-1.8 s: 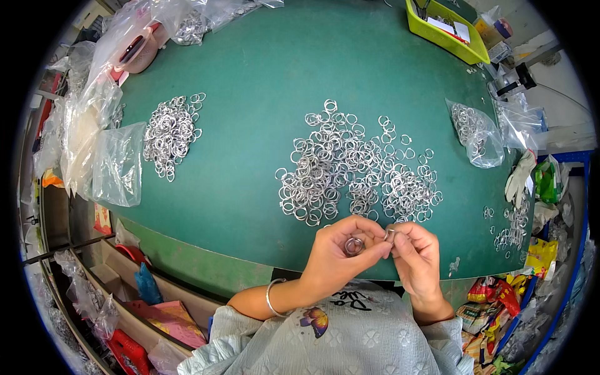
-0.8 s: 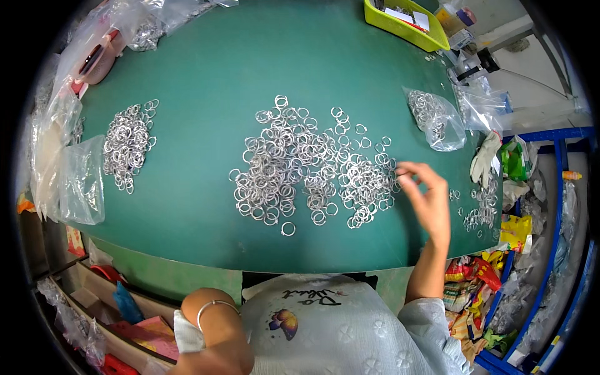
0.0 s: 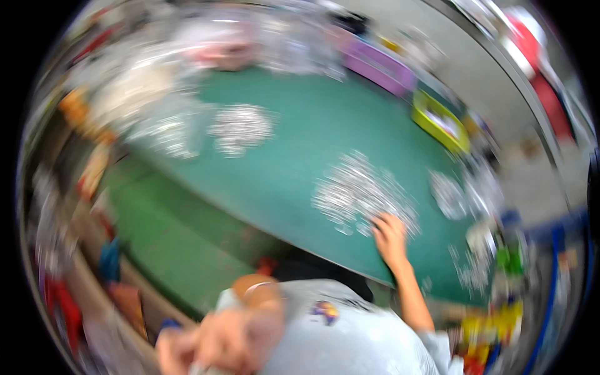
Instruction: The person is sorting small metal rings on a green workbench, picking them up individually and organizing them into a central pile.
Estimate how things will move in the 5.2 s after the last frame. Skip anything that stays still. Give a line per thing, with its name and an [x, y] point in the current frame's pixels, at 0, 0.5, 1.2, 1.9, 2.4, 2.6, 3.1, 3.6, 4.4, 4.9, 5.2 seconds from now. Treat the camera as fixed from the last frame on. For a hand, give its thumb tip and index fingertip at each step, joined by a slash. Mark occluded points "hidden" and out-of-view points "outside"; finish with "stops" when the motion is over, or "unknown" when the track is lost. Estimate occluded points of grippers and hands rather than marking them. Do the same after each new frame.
bunch of metal rings: hidden hidden [375, 234] [379, 232] [381, 236] [385, 237] [383, 246] [384, 244] [386, 241] [383, 247] [380, 245]
silver metal ring: hidden [407, 221] [398, 236] [402, 238] [406, 239] [407, 241] hidden hidden hidden hidden hidden
silver metal ring: hidden hidden hidden hidden hidden hidden [427, 234] [423, 234] [412, 245] [409, 256] [450, 276]
left hand: [212, 369]/outside [369, 218]/[377, 211] [394, 242]/[399, 230] [397, 237]/[398, 235] [399, 240]/[399, 240] [402, 239]/[403, 238] [392, 236]/[401, 240] [396, 241]/[404, 242] [405, 249]/[409, 242] [398, 257]/[406, 247] [394, 254]/[402, 243]
right hand: [376, 231]/[375, 220] [404, 221]/[402, 222] [405, 239]/[400, 235] [403, 243]/[402, 239] [410, 243]/[407, 240] [407, 245]/[407, 241] [427, 242]/[430, 238] [423, 240]/[426, 236] [412, 252]/[411, 245] [410, 260]/[413, 257] [451, 280]/[454, 279]

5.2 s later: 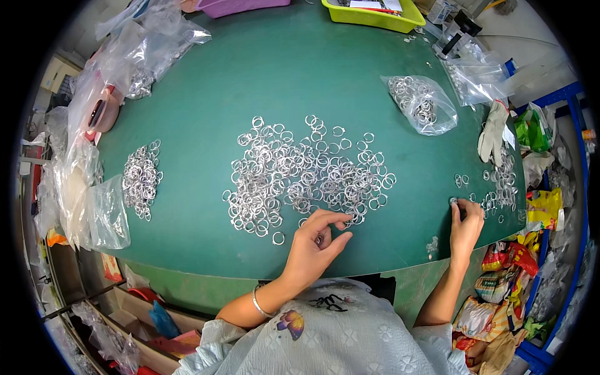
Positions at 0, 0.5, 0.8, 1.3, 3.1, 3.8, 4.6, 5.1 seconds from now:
bunch of metal rings: [319, 240] [317, 240] [326, 240] [323, 241] [335, 256] [338, 255] [337, 256] [325, 242]
silver metal ring: hidden [397, 180] [383, 214] [361, 230] [381, 252] [383, 252] [384, 254] hidden
left hand: [347, 238]/[350, 218] [344, 235]/[349, 221] [354, 234]/[360, 215] [355, 232]/[355, 224] [370, 257]/[377, 246] [370, 253]/[379, 245] [372, 256]/[383, 244] [351, 234]/[359, 218]
right hand: [457, 205]/[461, 201] [404, 188]/[405, 185] [391, 211]/[383, 211] [368, 237]/[363, 229] [391, 247]/[382, 247] [395, 243]/[384, 248] [399, 245]/[386, 252] [444, 127]/[447, 119]

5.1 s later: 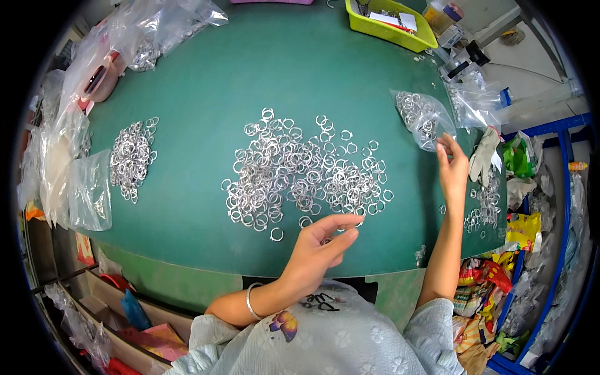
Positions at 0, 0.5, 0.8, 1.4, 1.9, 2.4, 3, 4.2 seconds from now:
bunch of metal rings: [325, 242] [323, 238] [327, 241] [334, 250] [335, 257] [336, 258] [338, 262] [323, 248]
silver metal ring: [387, 195] [392, 194] [372, 233] [375, 240] [378, 248] [378, 250] [377, 261] hidden
left hand: [353, 235]/[360, 220] [348, 231]/[354, 222] [357, 228]/[367, 227] [364, 245]/[368, 245] [369, 256]/[373, 252] [371, 257]/[376, 257] [372, 259]/[378, 254] [354, 240]/[361, 228]
right hand: [442, 144]/[444, 137] [394, 205]/[396, 197] [383, 237]/[380, 230] [380, 241]/[380, 236] [384, 247]/[381, 244] [385, 248]/[381, 247] [386, 259]/[382, 258] [434, 158]/[437, 151]

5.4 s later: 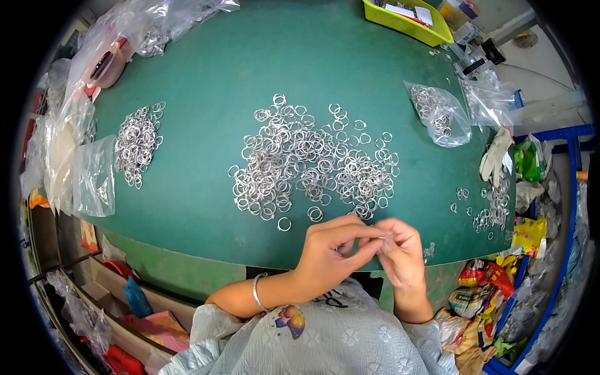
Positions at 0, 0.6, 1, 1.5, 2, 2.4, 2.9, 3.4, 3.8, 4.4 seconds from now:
bunch of metal rings: [337, 249] [339, 248] [339, 245] [351, 251] [352, 256] [353, 261] [349, 264] [348, 242] [349, 240] [350, 236]
silver metal ring: [385, 240] [385, 242] [386, 241] [401, 255] [403, 260] [403, 263] [400, 268] hidden hidden hidden
silver metal ring: hidden hidden hidden hidden hidden hidden hidden [383, 202] [394, 199] [391, 225]
left hand: [375, 246]/[382, 230] [375, 254]/[383, 232] [377, 250]/[383, 234] [386, 261]/[395, 248] [387, 266]/[396, 252] [389, 272]/[395, 259] [385, 272]/[394, 257] [354, 222]/[371, 226] [362, 229]/[370, 219] [379, 240]/[385, 220]
right hand: [383, 237]/[374, 233] [393, 244]/[386, 243] [396, 243]/[386, 244] [412, 247]/[403, 258] [415, 245]/[408, 260] [412, 246]/[408, 265] [407, 249]/[405, 268] [383, 241]/[388, 232] [398, 208]/[400, 205] [384, 232]/[396, 216]

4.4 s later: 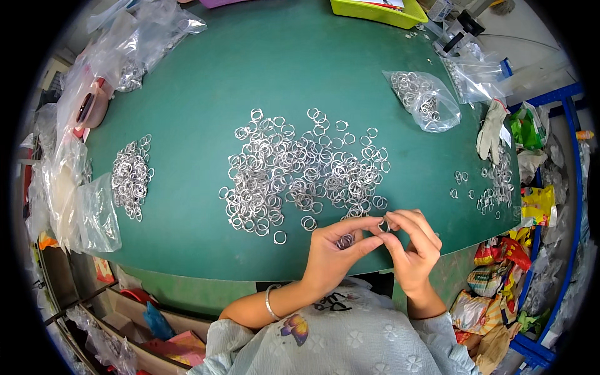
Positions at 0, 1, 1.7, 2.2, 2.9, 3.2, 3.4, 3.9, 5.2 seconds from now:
bunch of metal rings: [345, 241] [335, 246] [348, 248] [349, 257] [345, 258] [345, 260] [335, 255] stops
silver metal ring: [382, 203] [382, 203] [376, 241] [373, 247] [376, 250] [378, 250] [404, 209] hidden hidden
silver metal ring: [377, 201] [377, 201] [377, 201] [377, 201] [377, 201] [377, 201] [377, 201] [377, 201] [378, 242]
left hand: [376, 241]/[379, 221] [357, 239]/[362, 237] [377, 250]/[376, 234] [374, 254]/[375, 234] [376, 261]/[376, 236] [377, 263]/[376, 238] [366, 251]/[368, 231] [348, 229]/[361, 222] [369, 251]/[371, 235]
right hand: [380, 233]/[390, 215] [390, 221]/[391, 219] [377, 238]/[381, 232] [378, 245]/[375, 244] [379, 249]/[382, 245] [381, 248]/[384, 246] [416, 205]/[416, 206] [390, 204]/[395, 188] [379, 246]/[378, 238]

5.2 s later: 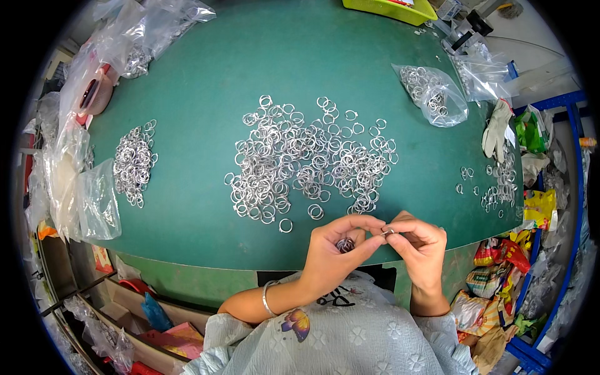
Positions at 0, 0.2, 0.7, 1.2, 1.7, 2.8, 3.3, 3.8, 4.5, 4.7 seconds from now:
bunch of metal rings: [345, 245] [345, 246] [336, 241] [340, 242] hidden [340, 230] [336, 231] [331, 226] [336, 241] [336, 242]
silver metal ring: hidden hidden hidden [374, 132] [384, 149] hidden hidden hidden hidden hidden
silver metal ring: [381, 124] [381, 124] [381, 124] [381, 124] [381, 124] [381, 124] [371, 123] [357, 202] [357, 222] [359, 229]
left hand: [376, 241]/[379, 225] [377, 242]/[383, 225] [364, 226]/[370, 215] [353, 216]/[363, 203] [355, 216]/[365, 203] [368, 222]/[372, 201] [364, 223]/[371, 210] [359, 216]/[365, 201] [367, 232]/[375, 212] [367, 233]/[374, 216]
right hand: [386, 236]/[386, 228] [387, 238]/[387, 229] [450, 126]/[452, 116] [389, 182]/[385, 160] [390, 151]/[387, 151] [467, 125]/[468, 120] [380, 135]/[380, 126] [374, 212]/[371, 207] [373, 233]/[377, 225] [377, 233]/[372, 229]

